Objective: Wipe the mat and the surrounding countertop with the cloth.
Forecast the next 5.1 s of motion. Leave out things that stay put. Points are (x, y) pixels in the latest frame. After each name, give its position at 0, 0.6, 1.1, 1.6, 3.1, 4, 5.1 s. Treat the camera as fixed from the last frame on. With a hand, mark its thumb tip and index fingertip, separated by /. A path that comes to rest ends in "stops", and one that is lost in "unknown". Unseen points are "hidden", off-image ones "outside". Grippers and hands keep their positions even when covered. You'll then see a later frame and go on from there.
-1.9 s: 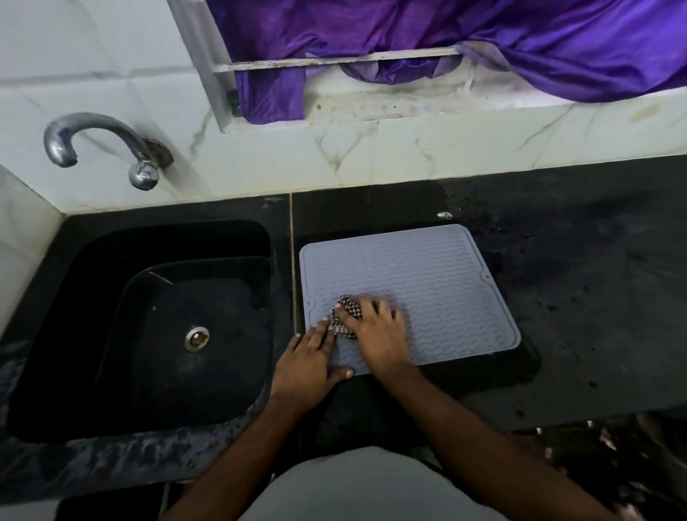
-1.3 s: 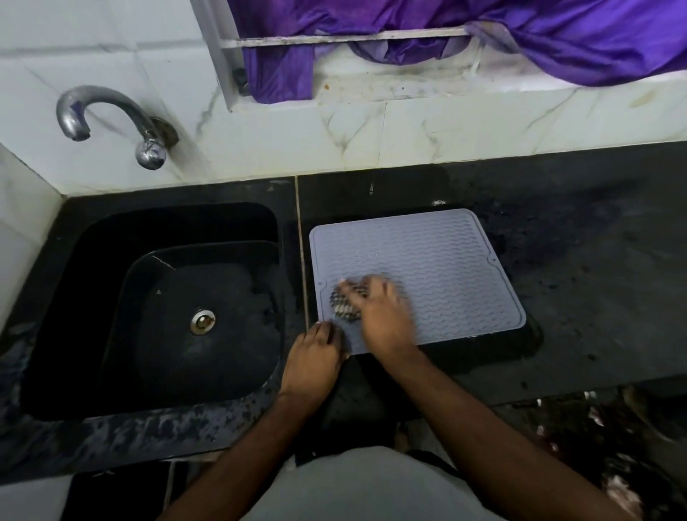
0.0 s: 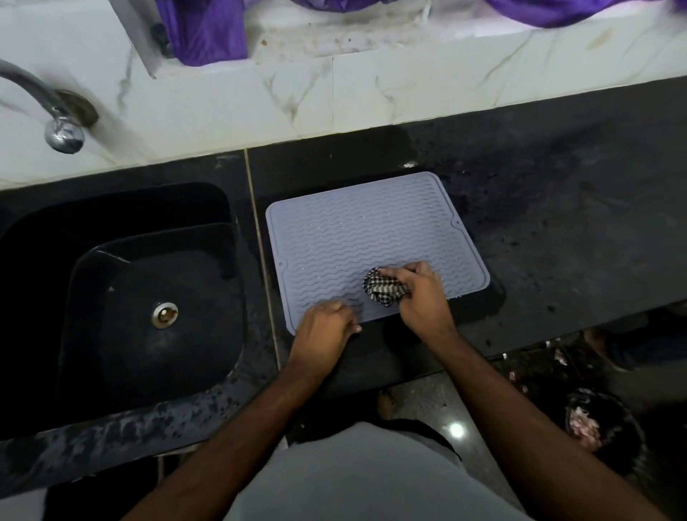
black-and-white checkered cloth: (385, 287) (381, 286) (340, 281) (337, 321) (409, 276) (410, 282) (442, 281)
left hand: (358, 324)/(352, 324) (351, 314)/(347, 306) (278, 304)/(276, 307) (288, 314)/(287, 304) (317, 317)/(318, 309) (418, 279)/(401, 267) (396, 324)/(375, 282)
right hand: (415, 303)/(384, 270) (408, 298)/(380, 268) (366, 297)/(336, 260) (357, 321)/(329, 309) (416, 281)/(410, 262) (416, 286)/(419, 262) (437, 294)/(429, 286)

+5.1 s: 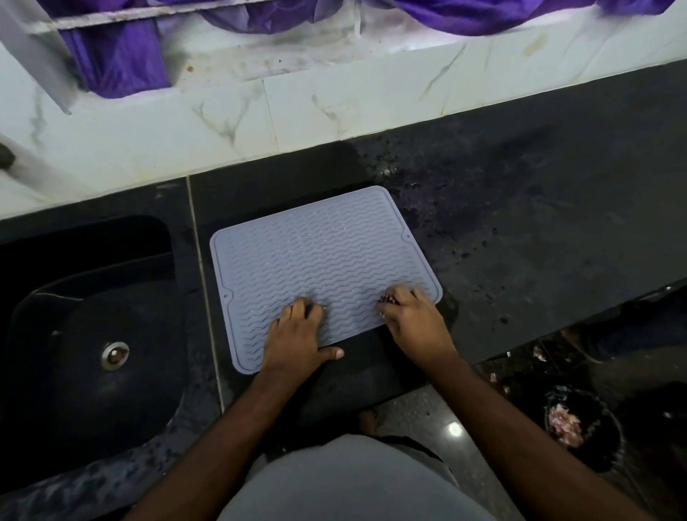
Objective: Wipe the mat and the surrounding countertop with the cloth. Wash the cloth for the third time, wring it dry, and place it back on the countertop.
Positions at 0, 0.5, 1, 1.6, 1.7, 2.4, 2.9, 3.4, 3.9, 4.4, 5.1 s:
black-and-white checkered cloth: (391, 302) (411, 303) (412, 324) (424, 324) (438, 312) (423, 332) (429, 278) (362, 318) (290, 305) (265, 283) (75, 406)
left hand: (344, 352)/(323, 308) (343, 350)/(321, 303) (345, 349)/(323, 304) (342, 348)/(322, 300) (342, 348)/(322, 300) (343, 349)/(322, 304) (344, 349)/(323, 305) (345, 290)/(349, 296) (274, 283)/(283, 278) (240, 269)/(244, 276) (33, 375)/(44, 362)
right hand: (387, 316)/(379, 308) (412, 323)/(409, 308) (416, 298)/(409, 278) (429, 297)/(425, 283) (443, 290)/(444, 275) (415, 311)/(404, 301) (431, 301)/(422, 291) (358, 287)/(345, 273) (281, 276)/(295, 231) (271, 277)/(278, 253) (33, 402)/(44, 367)

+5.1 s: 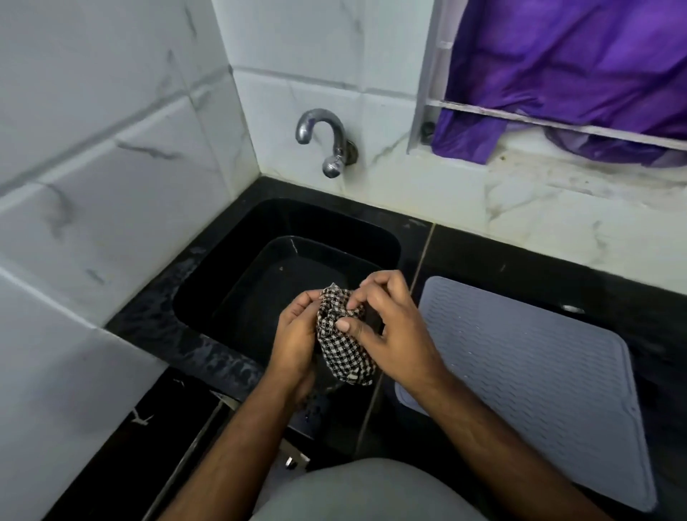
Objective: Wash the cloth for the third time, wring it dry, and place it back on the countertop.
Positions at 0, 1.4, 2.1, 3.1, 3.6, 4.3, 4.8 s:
black-and-white checkered cloth: (342, 337) (333, 237) (362, 187) (323, 115) (332, 168) (332, 333) (336, 433)
left hand: (331, 301)/(342, 297) (276, 173)/(306, 204) (312, 101)/(383, 149) (266, 37)/(275, 17) (276, 114)/(305, 131) (319, 315)/(326, 322) (300, 405)/(327, 430)
right hand: (338, 319)/(348, 302) (344, 182)/(332, 175) (357, 144)/(347, 125) (361, 119)/(377, 48) (390, 116)/(378, 111) (338, 313)/(344, 288) (364, 428)/(362, 404)

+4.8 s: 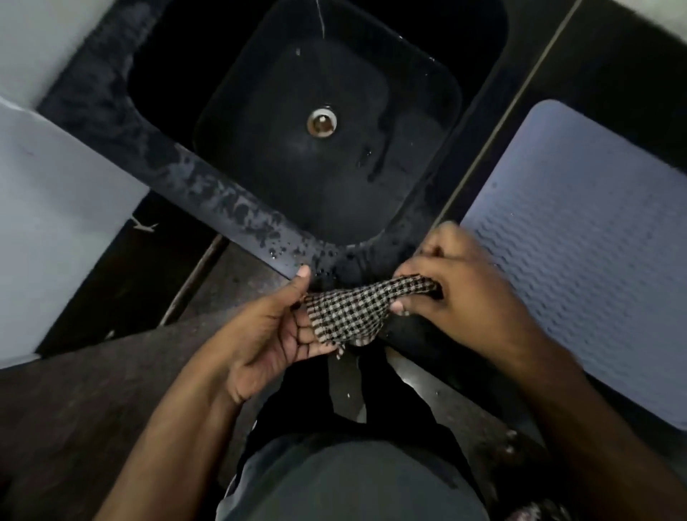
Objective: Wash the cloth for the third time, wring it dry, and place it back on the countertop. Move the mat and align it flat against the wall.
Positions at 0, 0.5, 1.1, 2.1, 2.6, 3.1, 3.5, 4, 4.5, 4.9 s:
black-and-white checkered cloth: (355, 310) (380, 287) (413, 258) hidden hidden hidden hidden hidden hidden hidden
grey ribbed silicone drying mat: (606, 263) (606, 263) (606, 263) (597, 269) outside (644, 191) (632, 172) (628, 168) (626, 167) (641, 169)
left hand: (311, 273)/(344, 303) (382, 300)/(351, 299) (467, 258)/(421, 231) (597, 149)/(537, 132) (677, 51)/(662, 74) outside/(623, 13) outside/(608, 7) outside/(607, 3) (614, 2)/(586, 10) (590, 17)/(594, 5)
right hand: (393, 311)/(395, 281) (392, 259)/(395, 228) (476, 234)/(476, 216) outside outside outside outside outside outside (630, 54)/(661, 24)

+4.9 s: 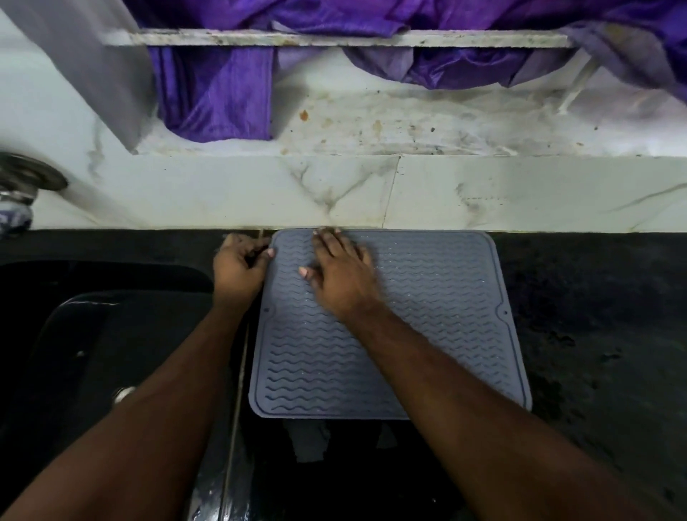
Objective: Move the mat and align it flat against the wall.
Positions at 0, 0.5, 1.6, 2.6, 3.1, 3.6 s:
grey ribbed silicone drying mat: (386, 317) (387, 318) (372, 317) (377, 325) stops
left hand: (270, 251)/(269, 241) (271, 254)/(266, 250) (260, 251)/(257, 258) (242, 337)/(250, 321) stops
right hand: (306, 266)/(318, 234) (306, 269)/(316, 238) (298, 265)/(307, 239) (265, 351)/(264, 312) stops

